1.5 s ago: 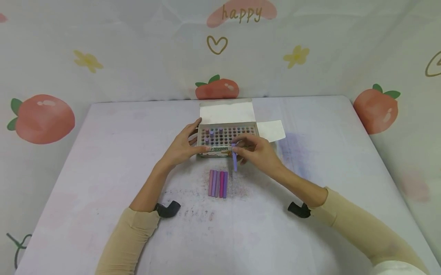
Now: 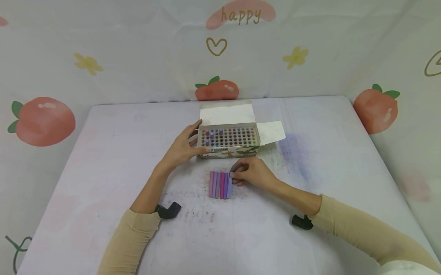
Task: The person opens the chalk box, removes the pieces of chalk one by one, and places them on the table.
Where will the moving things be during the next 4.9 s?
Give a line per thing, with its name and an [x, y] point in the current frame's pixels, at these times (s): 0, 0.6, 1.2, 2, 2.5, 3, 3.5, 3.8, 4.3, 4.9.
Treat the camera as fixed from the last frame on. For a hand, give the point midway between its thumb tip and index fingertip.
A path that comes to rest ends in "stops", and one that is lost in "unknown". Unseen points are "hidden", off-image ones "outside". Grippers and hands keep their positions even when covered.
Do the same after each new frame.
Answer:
lilac chalk stick: [220, 131] [220, 131] [220, 131] [220, 131] [220, 131] [220, 131] [221, 132] [222, 132] [224, 128] [226, 125]
right hand: [230, 176] [229, 176] [229, 164] [227, 134] [224, 129] [221, 131] [219, 133] [218, 133] [220, 129] [225, 120]

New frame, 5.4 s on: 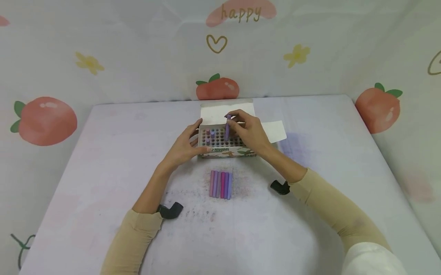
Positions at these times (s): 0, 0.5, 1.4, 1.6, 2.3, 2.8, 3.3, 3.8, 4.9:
lilac chalk stick: [228, 128] [233, 136] [235, 154] [235, 159] [235, 178] [234, 184] stops
right hand: [224, 119] [229, 127] [231, 144] [231, 149] [232, 167] [232, 175] [231, 176] [232, 174] [228, 153]

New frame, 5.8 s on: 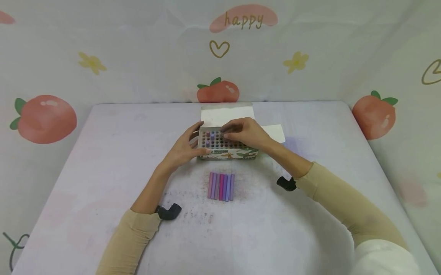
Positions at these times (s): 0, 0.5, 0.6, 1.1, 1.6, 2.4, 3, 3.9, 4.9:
blue-violet chalk stick: [213, 135] [213, 135] [213, 135] [213, 137] [213, 137] [215, 132] [217, 131] [234, 137] [243, 159]
right hand: [220, 134] [213, 136] [212, 136] [210, 140] [211, 141] [212, 130] [215, 126] [230, 129] [240, 152]

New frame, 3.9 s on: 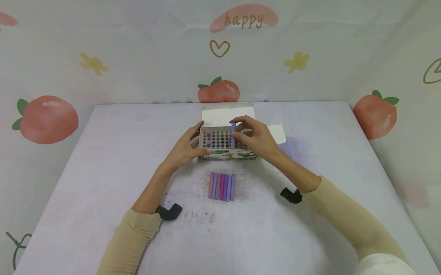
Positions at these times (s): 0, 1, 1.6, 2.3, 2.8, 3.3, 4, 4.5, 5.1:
blue-violet chalk stick: [234, 136] [243, 158] [244, 175] [240, 184] [240, 185] [239, 187] stops
right hand: [230, 129] [240, 151] [241, 166] [237, 177] [236, 178] [236, 178] [232, 167] [227, 148] [216, 141]

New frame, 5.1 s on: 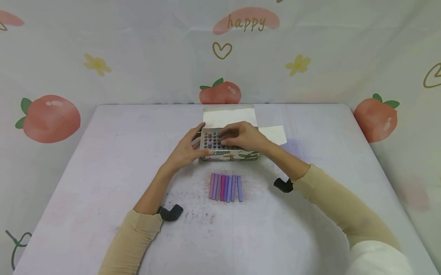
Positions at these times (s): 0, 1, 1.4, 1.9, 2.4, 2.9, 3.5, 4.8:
purple chalk stick: [210, 146] [210, 146] [210, 144] [210, 141] [213, 138] [218, 134] [230, 141] [248, 170]
right hand: [218, 141] [207, 146] [208, 147] [207, 143] [210, 133] [214, 126] [225, 131] [244, 161]

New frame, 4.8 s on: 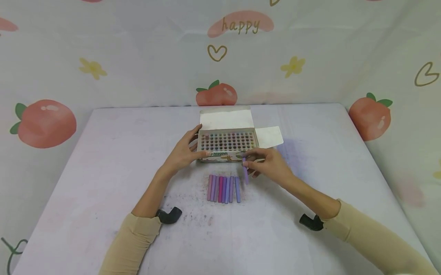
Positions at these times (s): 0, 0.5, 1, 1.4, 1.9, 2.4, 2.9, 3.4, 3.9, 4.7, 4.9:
purple chalk stick: [245, 170] [243, 185] [242, 188] stops
right hand: [241, 162] [241, 176] [239, 180] [240, 177] [238, 162] [231, 145] [219, 138] [208, 133] [205, 136] stops

